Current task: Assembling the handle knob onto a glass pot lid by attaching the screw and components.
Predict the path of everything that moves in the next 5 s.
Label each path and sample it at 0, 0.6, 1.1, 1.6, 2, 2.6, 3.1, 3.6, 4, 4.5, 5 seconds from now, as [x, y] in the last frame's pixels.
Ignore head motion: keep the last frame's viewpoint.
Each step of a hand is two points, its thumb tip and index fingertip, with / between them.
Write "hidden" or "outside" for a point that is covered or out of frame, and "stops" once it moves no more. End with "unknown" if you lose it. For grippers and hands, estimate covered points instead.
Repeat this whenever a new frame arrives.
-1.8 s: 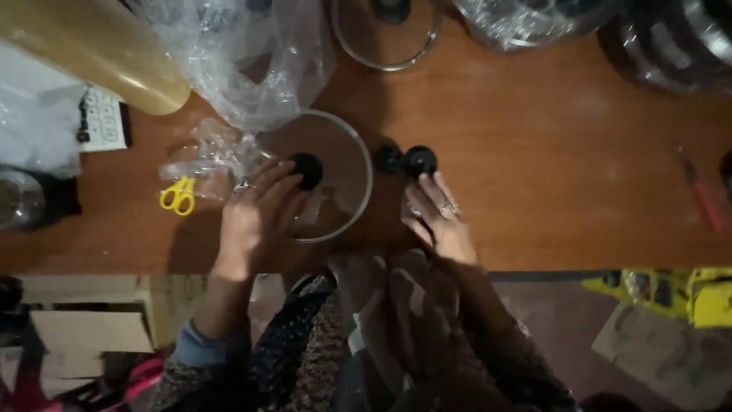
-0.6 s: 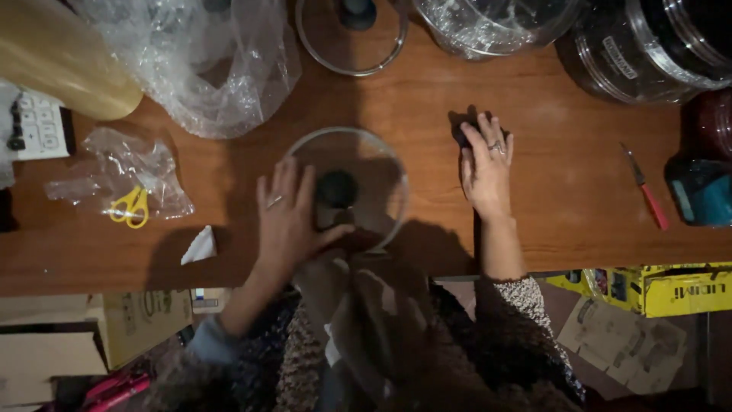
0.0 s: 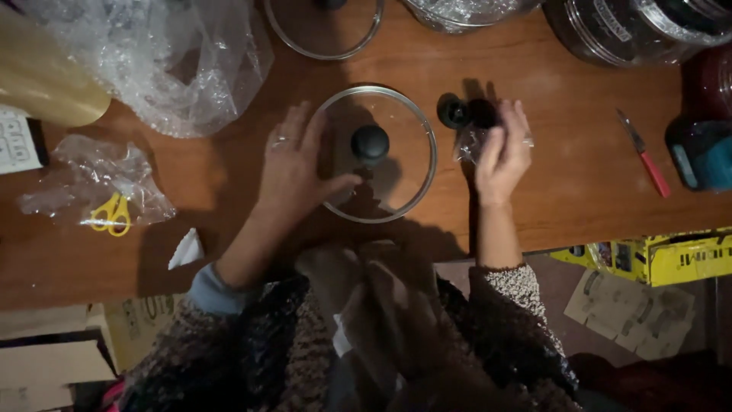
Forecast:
small clear screw bag: [471, 144] [480, 156] [421, 172] [414, 180] [403, 161] [412, 169] [401, 176] [396, 202] [404, 213] [397, 203] [404, 201]
left hand: [357, 185]/[320, 113] [315, 189]/[300, 152] [402, 171]/[410, 151] [395, 171]/[397, 155] [382, 161]/[383, 153] [401, 197]/[403, 170] [398, 182]/[399, 165] [395, 188]/[392, 181] [396, 202]/[393, 200] [398, 192]/[396, 183] [385, 186]/[383, 198]
right hand: [497, 125]/[504, 105] [484, 172]/[489, 161] [436, 175]/[433, 156] [441, 164]/[430, 170] [432, 177]/[436, 174] [417, 175]/[421, 161] [407, 177]/[407, 165] [403, 195]/[407, 187] [411, 206]/[408, 202] [407, 192]/[411, 187] [426, 186]/[421, 195]

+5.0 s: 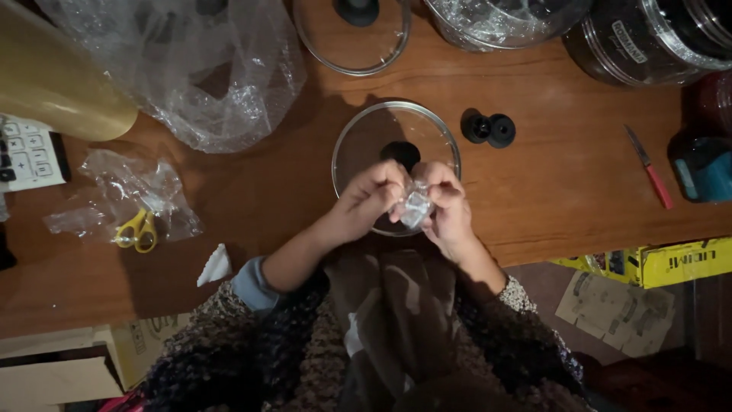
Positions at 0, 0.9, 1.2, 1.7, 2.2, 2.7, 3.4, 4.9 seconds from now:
glass pot lid with metal rim: [396, 166] [396, 166] [396, 166] [396, 166] [396, 166] [396, 166] [396, 166] [435, 162]
black round lid knob: [400, 156] hidden hidden hidden hidden hidden hidden [451, 152]
small clear screw bag: [414, 204] [418, 160] [411, 153] [405, 149] [403, 153] [402, 150] [409, 153] [341, 111]
left hand: [397, 189]/[394, 201] [404, 179]/[402, 140] [405, 175]/[401, 135] [412, 174]/[395, 143] [400, 162]/[371, 156] [394, 164]/[376, 172] [391, 166]/[387, 118] [329, 104]/[324, 94]
right hand: [436, 188]/[430, 197] [425, 174]/[440, 177] [413, 182]/[437, 160] [418, 168]/[425, 163] [405, 177]/[422, 164] [413, 167]/[434, 167] [432, 173]/[424, 158] [393, 193]/[404, 159]

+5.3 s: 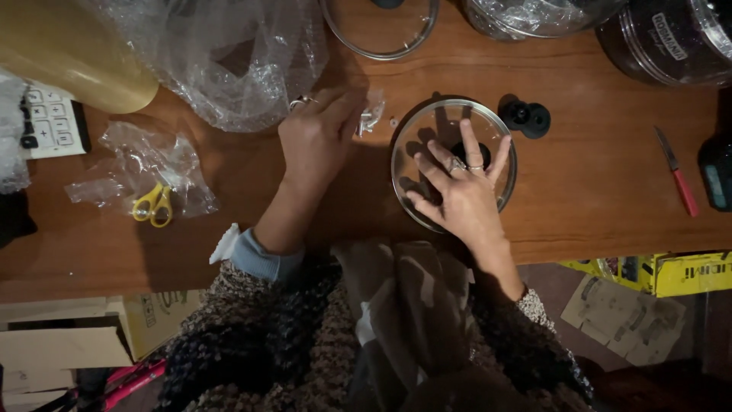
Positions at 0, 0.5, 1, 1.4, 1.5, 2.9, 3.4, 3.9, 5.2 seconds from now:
glass pot lid with metal rim: [453, 165] [456, 164] [453, 163] [453, 163] [453, 163] [462, 170] [445, 169] [439, 170] [433, 143]
black round lid knob: [470, 157] [472, 157] [473, 158] [473, 158] [473, 158] [473, 158] [469, 158] [455, 159] [431, 148]
small clear screw bag: [369, 112] [315, 78] hidden hidden hidden [301, 108] stops
large clear bubble wrap bag: [221, 55] [220, 48] [209, 39] [213, 33] [217, 32] [229, 48] stops
left hand: [358, 106]/[355, 99] [321, 79]/[302, 69] [261, 68]/[225, 39] [252, 74]/[212, 29] [264, 73]/[217, 23] [411, 170]/[411, 151] [454, 175]/[475, 164] [434, 179]/[455, 165] [410, 160]/[430, 119]
right hand: [408, 195]/[420, 161] [433, 186]/[462, 139] [473, 177]/[512, 139] [476, 177]/[517, 141] [478, 177]/[517, 142] [470, 203]/[535, 158] [495, 181]/[510, 170] [504, 180]/[508, 171] [402, 213]/[392, 199]

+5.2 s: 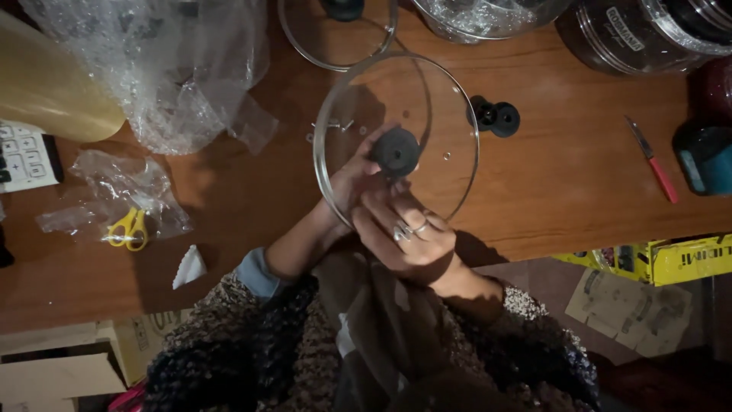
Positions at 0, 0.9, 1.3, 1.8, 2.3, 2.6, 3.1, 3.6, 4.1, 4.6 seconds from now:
glass pot lid with metal rim: [396, 147] [392, 150] [391, 152] [386, 150] [287, 118] [274, 119] [347, 148] [366, 160] stops
black round lid knob: [396, 152] [389, 155] [389, 155] [385, 155] [292, 122] [278, 123] [345, 149] [357, 162] stops
small washer: [363, 130] [363, 130] [363, 130] [363, 130] [363, 130] [359, 135] [451, 131] [342, 163] [330, 161] [337, 167]
left hand: [378, 166]/[395, 122] [363, 150]/[392, 130] [363, 150]/[409, 143] [360, 148]/[402, 136] [256, 121]/[298, 102] [249, 127]/[278, 102] [310, 141]/[356, 129] [335, 157]/[369, 140] [332, 160]/[362, 136] [339, 163]/[365, 138]
right hand: [370, 219]/[358, 207] [354, 224]/[350, 209] [350, 225]/[345, 208] [337, 243]/[342, 210] [409, 147]/[411, 125] [369, 143]/[365, 128] [467, 134]/[469, 127] [376, 170]/[371, 162] [375, 180]/[359, 161] [373, 173]/[367, 161]

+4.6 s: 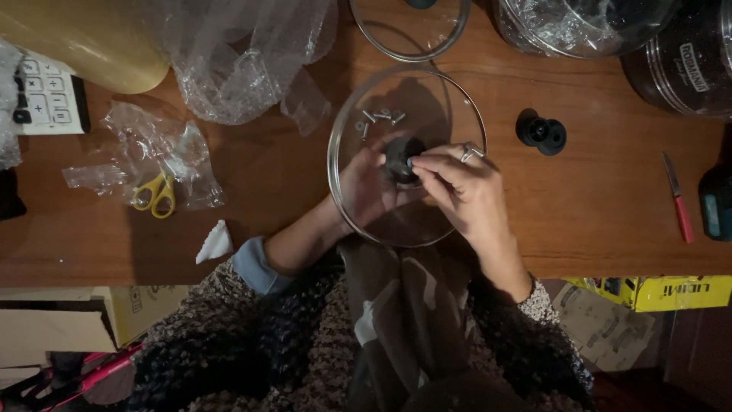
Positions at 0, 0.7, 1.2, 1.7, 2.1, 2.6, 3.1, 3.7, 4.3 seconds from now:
glass pot lid with metal rim: [407, 156] [393, 149] [318, 96] [342, 113] [389, 144] [414, 168] stops
black round lid knob: [404, 159] [395, 151] [324, 102] [346, 119] [391, 148] [412, 169] stops
small washer: [411, 162] [397, 154] [325, 103] [348, 122] [392, 150] [416, 172] [415, 172] hidden hidden
small silver screw: [398, 118] [398, 118] [400, 121] [470, 133] [532, 145] [429, 175] [421, 174] [413, 173] [413, 174]
left hand: [385, 155]/[411, 134] [365, 140]/[410, 127] [292, 104]/[325, 82] [315, 107]/[352, 99] [356, 132]/[401, 136] [391, 158]/[429, 149] [394, 161]/[424, 149] [395, 163]/[416, 147] [389, 164]/[415, 146]
right hand: [418, 171]/[416, 158] [462, 156]/[471, 142] [415, 136]/[411, 117] [426, 156]/[421, 142] [529, 151]/[535, 141] [432, 181]/[433, 165] [426, 182]/[425, 166] [423, 190]/[417, 169] [420, 184]/[419, 167]

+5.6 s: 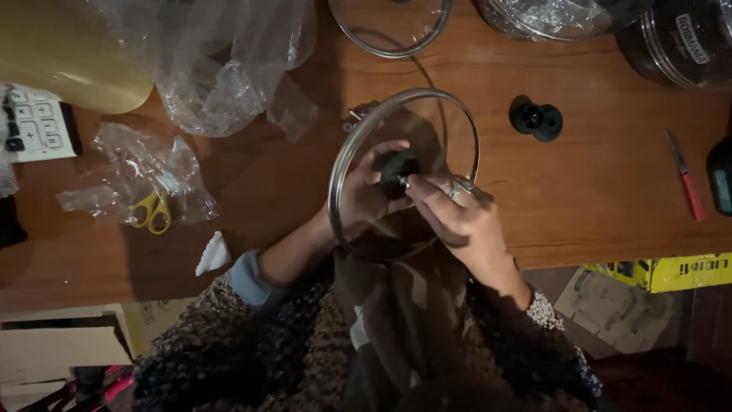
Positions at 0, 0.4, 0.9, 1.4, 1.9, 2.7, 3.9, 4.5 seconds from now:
glass pot lid with metal rim: [404, 174] [407, 179] [401, 177] [398, 176] [413, 177] [461, 180] [460, 188] [458, 189]
black round lid knob: [397, 174] [397, 175] [392, 171] [392, 173] [400, 178] [422, 171] [421, 179] [421, 183]
small silver screw: [405, 181] [404, 183] [400, 180] [399, 182] [411, 183] [440, 180] [437, 188] [436, 190]
left hand: [381, 173]/[404, 146] [381, 179]/[405, 144] [380, 176]/[400, 143] [381, 173]/[398, 149] [390, 172]/[408, 151] [419, 193]/[422, 145] [415, 207]/[419, 154] [414, 211]/[425, 161]
right hand: [414, 195]/[412, 181] [412, 196]/[413, 187] [408, 196]/[407, 180] [403, 197]/[405, 183] [417, 195]/[419, 178] [444, 189]/[444, 178] [434, 196]/[440, 188] [433, 193]/[448, 186]

